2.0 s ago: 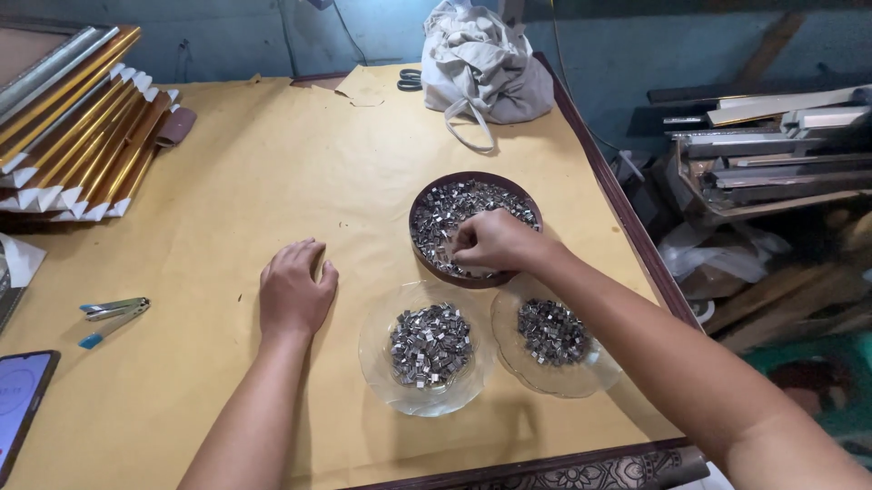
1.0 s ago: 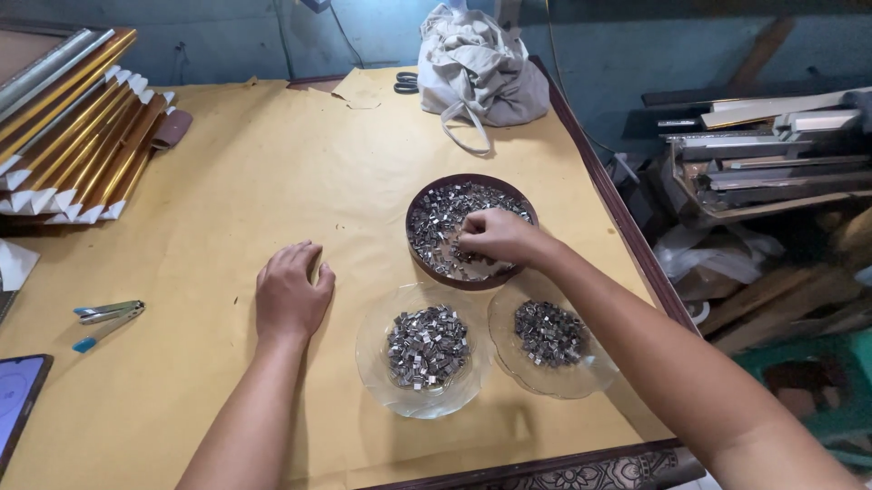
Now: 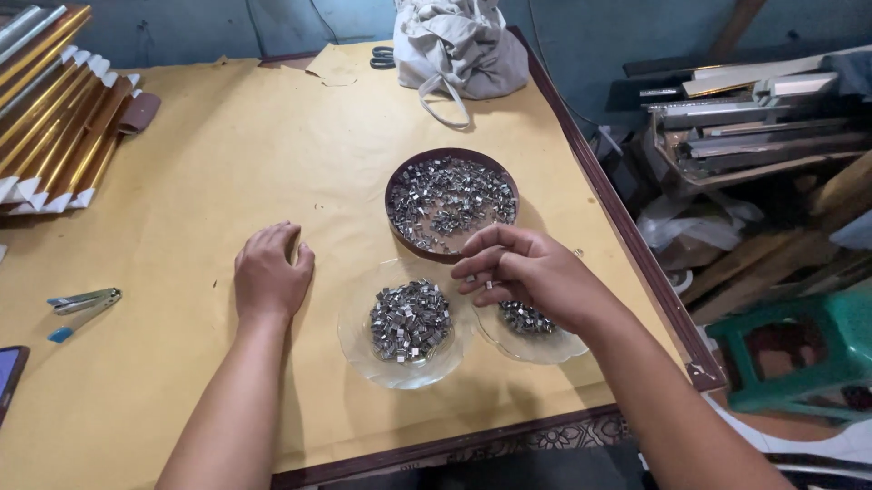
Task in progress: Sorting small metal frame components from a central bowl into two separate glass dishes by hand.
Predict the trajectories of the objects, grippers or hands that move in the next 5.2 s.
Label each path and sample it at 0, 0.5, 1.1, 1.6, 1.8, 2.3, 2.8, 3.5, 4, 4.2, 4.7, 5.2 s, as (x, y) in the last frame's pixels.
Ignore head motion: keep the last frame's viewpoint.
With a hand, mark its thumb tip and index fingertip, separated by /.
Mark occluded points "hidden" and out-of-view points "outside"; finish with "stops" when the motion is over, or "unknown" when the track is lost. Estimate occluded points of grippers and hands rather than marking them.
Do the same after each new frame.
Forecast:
small bunch of metal clips: (480, 279) (541, 303) (425, 308) hidden hidden hidden hidden hidden hidden hidden hidden hidden
left hand: (304, 248)/(298, 231) (303, 248)/(296, 230) (304, 250)/(297, 232) (304, 250)/(297, 232) (302, 249)/(296, 231) (304, 252)/(295, 235) (302, 253)/(294, 236) (303, 252)/(295, 235) (302, 250)/(296, 239) (363, 215)/(357, 205) (462, 228)/(461, 222) (473, 229)/(469, 225)
right hand: (498, 274)/(464, 253) (550, 299)/(542, 268) (433, 309)/(424, 280) (518, 202)/(511, 190) (571, 194)/(579, 178) (576, 199)/(583, 184) stops

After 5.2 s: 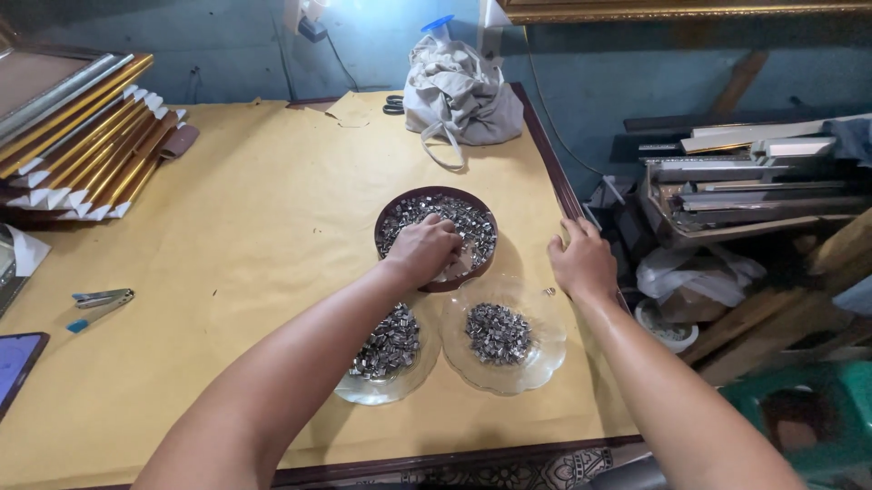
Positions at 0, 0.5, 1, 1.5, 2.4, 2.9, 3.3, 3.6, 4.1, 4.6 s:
small bunch of metal clips: hidden hidden hidden hidden hidden hidden (429, 225) (411, 225) hidden hidden
left hand: (455, 261)/(452, 258) (439, 261)/(441, 259) (438, 264)/(440, 258) (443, 246)/(447, 242) (441, 249)/(444, 246) (434, 264)/(441, 259) (443, 240)/(445, 237) (427, 214)/(424, 220) (456, 249)/(455, 243) (455, 245)/(454, 242)

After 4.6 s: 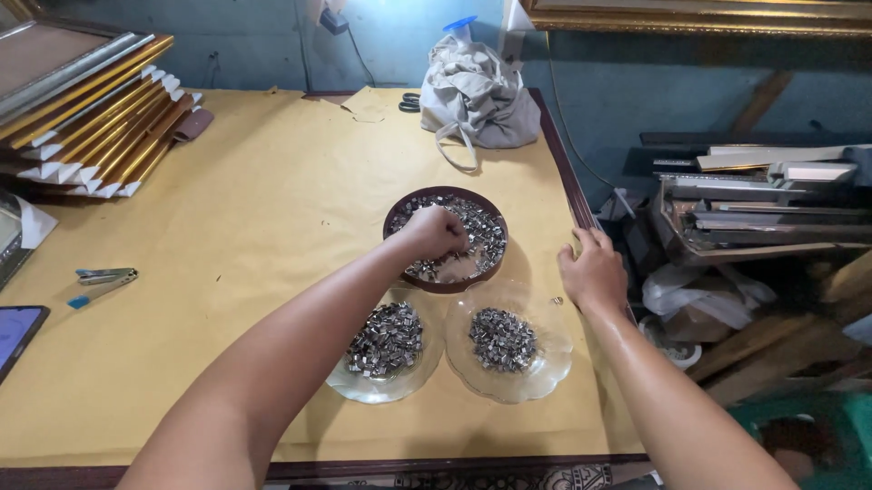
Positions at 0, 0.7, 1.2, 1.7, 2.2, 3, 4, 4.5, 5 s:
small bunch of metal clips: hidden hidden hidden (466, 250) (465, 263) (455, 295) (484, 299) hidden hidden
left hand: (464, 248)/(464, 244) (472, 262)/(481, 258) (477, 253)/(478, 252) (478, 235)/(473, 251) (471, 256)/(465, 266) (443, 241)/(479, 264) (478, 237)/(504, 273) (485, 224)/(507, 253) (443, 275)/(451, 269)

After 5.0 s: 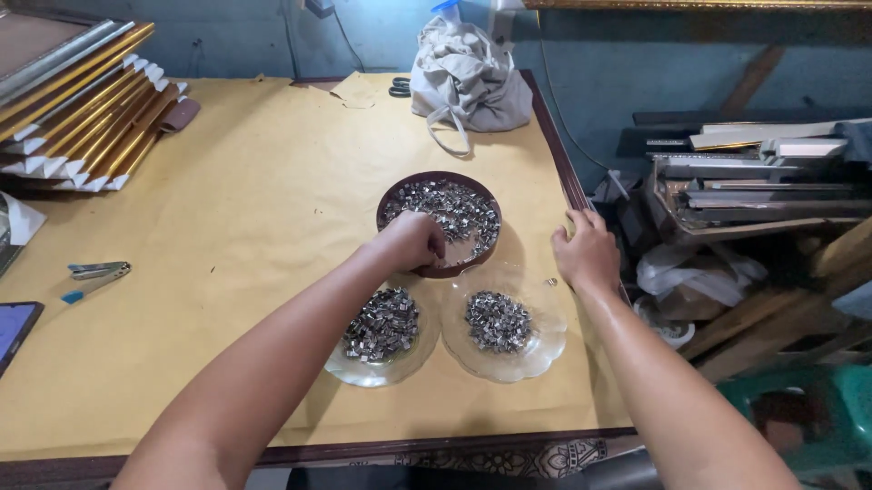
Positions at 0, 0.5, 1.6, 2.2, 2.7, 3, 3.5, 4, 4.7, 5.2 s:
pinch of small metal clips: hidden hidden (440, 247) (381, 288) (382, 286) hidden hidden hidden hidden hidden
left hand: (440, 261)/(448, 255) (448, 242)/(452, 241) (441, 250)/(445, 245) (377, 286)/(388, 280) (375, 284)/(386, 285) (391, 256)/(395, 249) (424, 253)/(426, 250) (436, 238)/(436, 235) (313, 251)/(309, 233) (317, 253)/(304, 232)
right hand: (561, 230)/(567, 215) (562, 230)/(570, 216) (563, 232)/(570, 217) (560, 231)/(569, 218) (560, 231)/(569, 216) (561, 230)/(569, 217) (561, 230)/(569, 217) (562, 230)/(569, 217) (560, 233)/(567, 219) (485, 223)/(479, 216)

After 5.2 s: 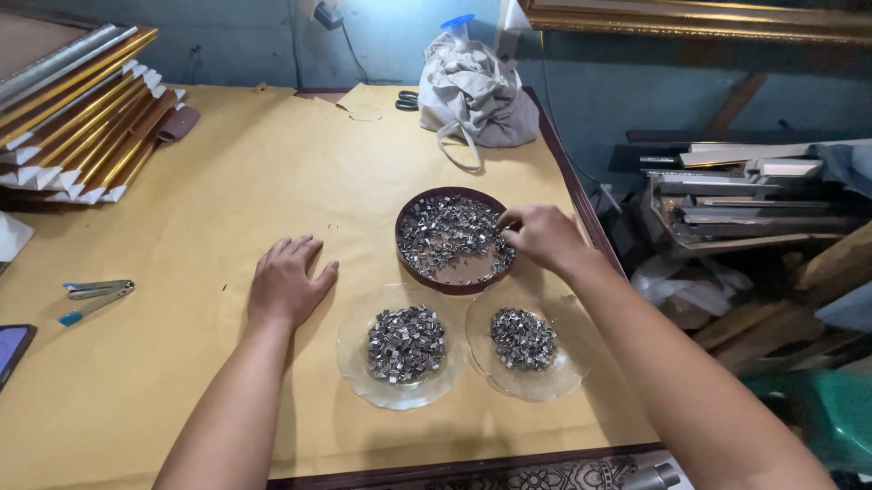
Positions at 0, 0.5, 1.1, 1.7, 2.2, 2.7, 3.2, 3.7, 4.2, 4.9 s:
right hand: (504, 236)/(497, 228) (467, 255)/(465, 251) (455, 253)/(455, 253) (455, 283)/(464, 276) (469, 273)/(472, 264) (460, 259)/(467, 256) (448, 280)/(455, 275) (454, 248)/(458, 246) (455, 248)/(462, 253) (453, 263)/(449, 257)

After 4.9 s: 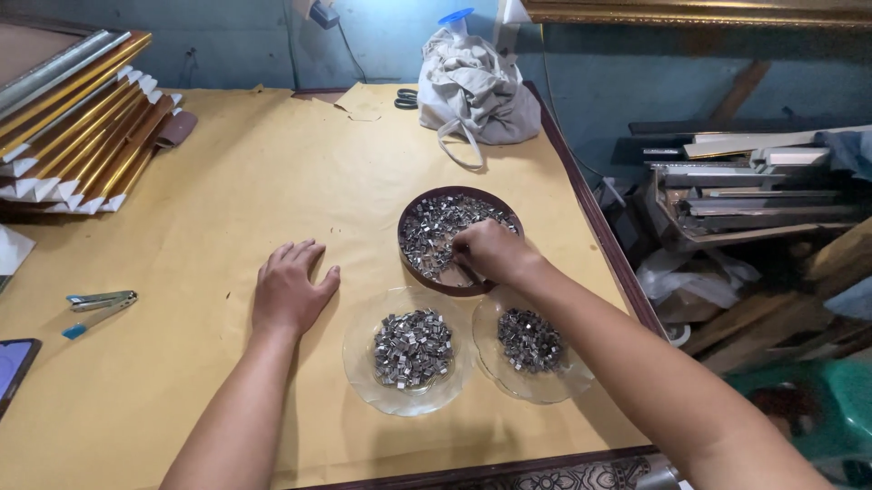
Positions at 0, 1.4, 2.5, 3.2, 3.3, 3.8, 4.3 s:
right hand: (458, 265)/(454, 259) (446, 259)/(446, 254) (428, 271)/(430, 267) (426, 255)/(431, 253) (428, 246)/(434, 250) (466, 235)/(460, 233) (460, 247)/(464, 245)

